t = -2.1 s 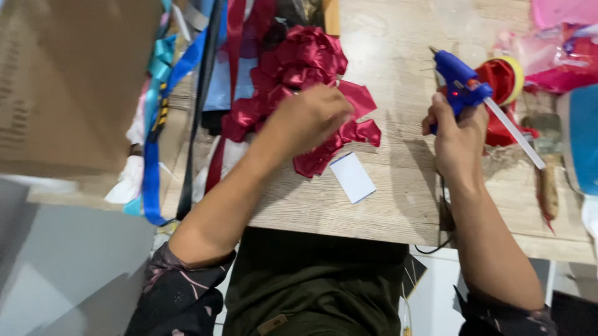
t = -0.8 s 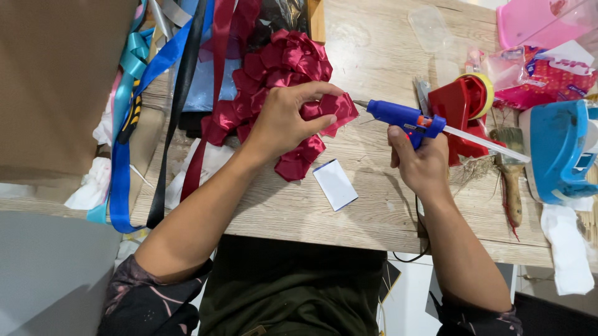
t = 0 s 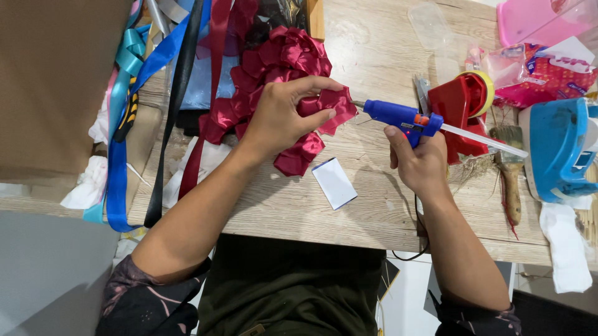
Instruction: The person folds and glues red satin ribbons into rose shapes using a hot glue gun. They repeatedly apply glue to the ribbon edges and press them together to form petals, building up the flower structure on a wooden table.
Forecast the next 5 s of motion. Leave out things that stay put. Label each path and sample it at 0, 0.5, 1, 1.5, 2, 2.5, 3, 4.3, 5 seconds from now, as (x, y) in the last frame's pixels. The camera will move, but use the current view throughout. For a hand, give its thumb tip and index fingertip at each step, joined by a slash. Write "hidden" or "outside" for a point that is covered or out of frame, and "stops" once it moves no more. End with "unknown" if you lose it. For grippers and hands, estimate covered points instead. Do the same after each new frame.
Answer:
blue hot glue gun: (404, 119) (416, 102) (410, 105) stops
red satin petal strip: (324, 114) (325, 111) (316, 111) (305, 100) (338, 101) (342, 112) (339, 115) (345, 131) (347, 131)
left hand: (333, 116)/(341, 87) (332, 100)/(339, 65) (328, 92)/(319, 47) (314, 72)/(296, 46) (326, 83)/(310, 61) (328, 96)/(324, 81) (329, 100)/(329, 87) (345, 130)/(346, 116) (343, 130)/(355, 111)
right hand: (388, 125)/(392, 165) (406, 112)/(401, 113) (401, 196)/(417, 207) (321, 148)/(341, 125) (362, 105)/(373, 98) (361, 113)/(373, 113) (357, 114)/(361, 109) (363, 119)/(365, 122) (357, 123)/(358, 122)

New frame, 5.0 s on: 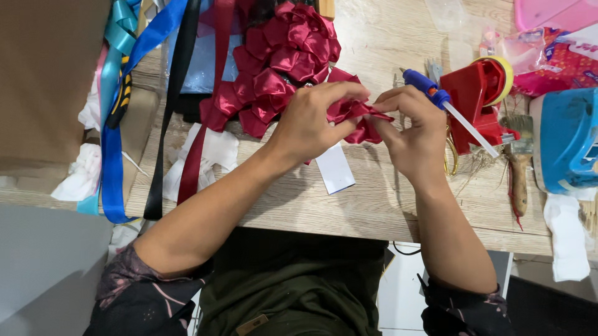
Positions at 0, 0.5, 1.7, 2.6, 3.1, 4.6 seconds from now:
red satin petal strip: (361, 119) (366, 115) (360, 115) (364, 142) (365, 142) (367, 137)
red satin petal strip: (226, 99) (226, 99) (226, 99) (226, 99) (226, 99) (242, 78)
left hand: (356, 119)/(370, 98) (356, 114)/(373, 87) (334, 113)/(353, 92) (355, 137)/(360, 118) (354, 133)/(357, 106) (264, 93)/(258, 73)
right hand: (370, 110)/(373, 110) (370, 106)/(379, 103) (371, 110)/(376, 108) (369, 140)/(373, 133) (370, 147)/(374, 130) (410, 153)/(433, 162)

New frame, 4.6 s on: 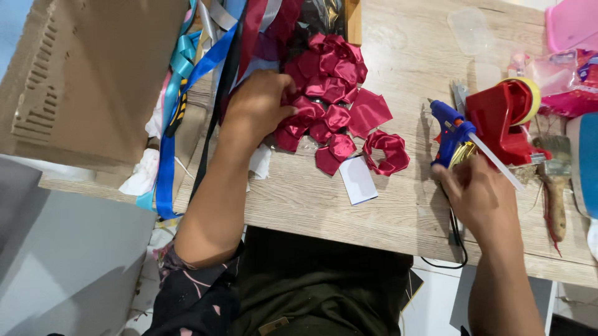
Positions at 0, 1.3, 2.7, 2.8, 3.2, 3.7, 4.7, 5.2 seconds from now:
blue hot glue gun: (451, 129) (454, 134) (452, 115) stops
red satin petal strip: (278, 98) (367, 120) (350, 95) (353, 96) (369, 120) (395, 121) stops
left hand: (297, 111)/(292, 94) (386, 131)/(391, 100) (354, 81)/(346, 52) (356, 84)/(342, 51) (375, 108)/(369, 79) (390, 112)/(381, 93) (382, 108)/(381, 95) (382, 109)/(387, 97)
right hand: (435, 169)/(459, 179) (430, 140)/(434, 151) (504, 184)/(592, 76) (566, 185)/outside (379, 159)/(363, 163) (412, 129)/(422, 128) (412, 120)/(412, 116) (409, 128)/(405, 120)

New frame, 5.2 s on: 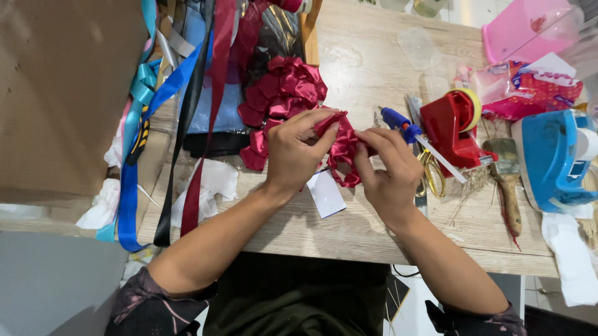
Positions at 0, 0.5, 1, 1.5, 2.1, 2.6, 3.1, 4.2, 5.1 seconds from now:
red satin petal strip: (342, 136) (340, 132) (344, 129) (346, 136) (347, 140) (350, 146) (348, 149) (349, 155) (357, 138)
left hand: (336, 124)/(339, 113) (331, 124)/(332, 112) (332, 122)/(333, 110) (345, 131)/(347, 121) (344, 137)/(353, 124) (346, 146)/(356, 132) (348, 148)/(352, 136) (347, 141)/(353, 110) (355, 140)/(348, 124)
right hand: (362, 140)/(357, 133) (356, 145)/(355, 140) (362, 139)/(359, 130) (361, 141)/(354, 135) (360, 140)/(359, 139) (362, 139)/(362, 138) (355, 144)/(364, 130) (358, 155)/(354, 157) (348, 157)/(360, 146)

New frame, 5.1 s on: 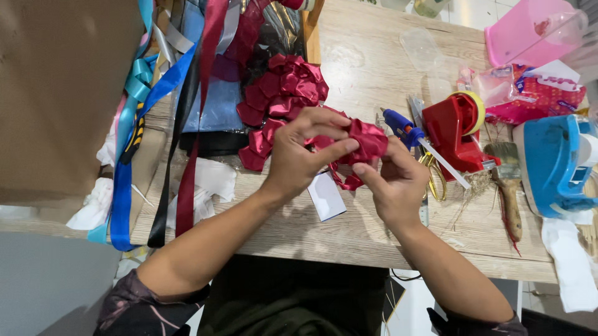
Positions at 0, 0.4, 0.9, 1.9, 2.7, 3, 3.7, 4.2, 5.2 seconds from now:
red satin petal strip: (360, 142) (364, 141) (345, 130) (353, 148) (355, 164) (350, 165) (353, 164) (354, 163) (347, 164)
left hand: (358, 144)/(350, 128) (361, 149)/(344, 119) (333, 121)/(322, 99) (352, 144)/(358, 126) (196, 85)/(203, 80) (351, 173)/(353, 151) (341, 165)/(351, 143) (339, 163)/(350, 143) (336, 154)/(332, 142)
right hand: (350, 161)/(362, 150) (360, 151)/(368, 150) (380, 148)/(385, 137) (367, 152)/(375, 130) (362, 155)/(361, 153) (358, 158)/(358, 153) (360, 164)/(361, 156) (361, 168)/(365, 152) (369, 157)/(368, 148)

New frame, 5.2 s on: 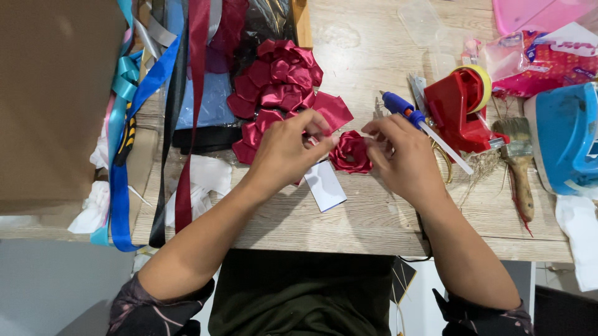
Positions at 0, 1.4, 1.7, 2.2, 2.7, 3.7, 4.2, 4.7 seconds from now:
blue hot glue gun: (403, 110) (403, 110) (403, 110) (403, 110) (430, 83) (405, 136) (400, 139) (395, 118)
red satin petal strip: (254, 133) (254, 133) (254, 133) (260, 131) (287, 119) (317, 126) stops
left hand: (331, 142)/(326, 129) (268, 85)/(266, 79) (281, 116)/(281, 112) (272, 130)/(266, 96) (295, 111)/(298, 100) (331, 134)/(333, 113) (324, 124)/(324, 102) (324, 112)/(320, 81)
right hand: (367, 143)/(365, 134) (362, 172)/(380, 178) (375, 204)/(388, 208) (407, 164)/(422, 169) (408, 111)/(411, 113) (386, 142)/(391, 157) (386, 147)/(391, 159) (378, 143)/(399, 128)

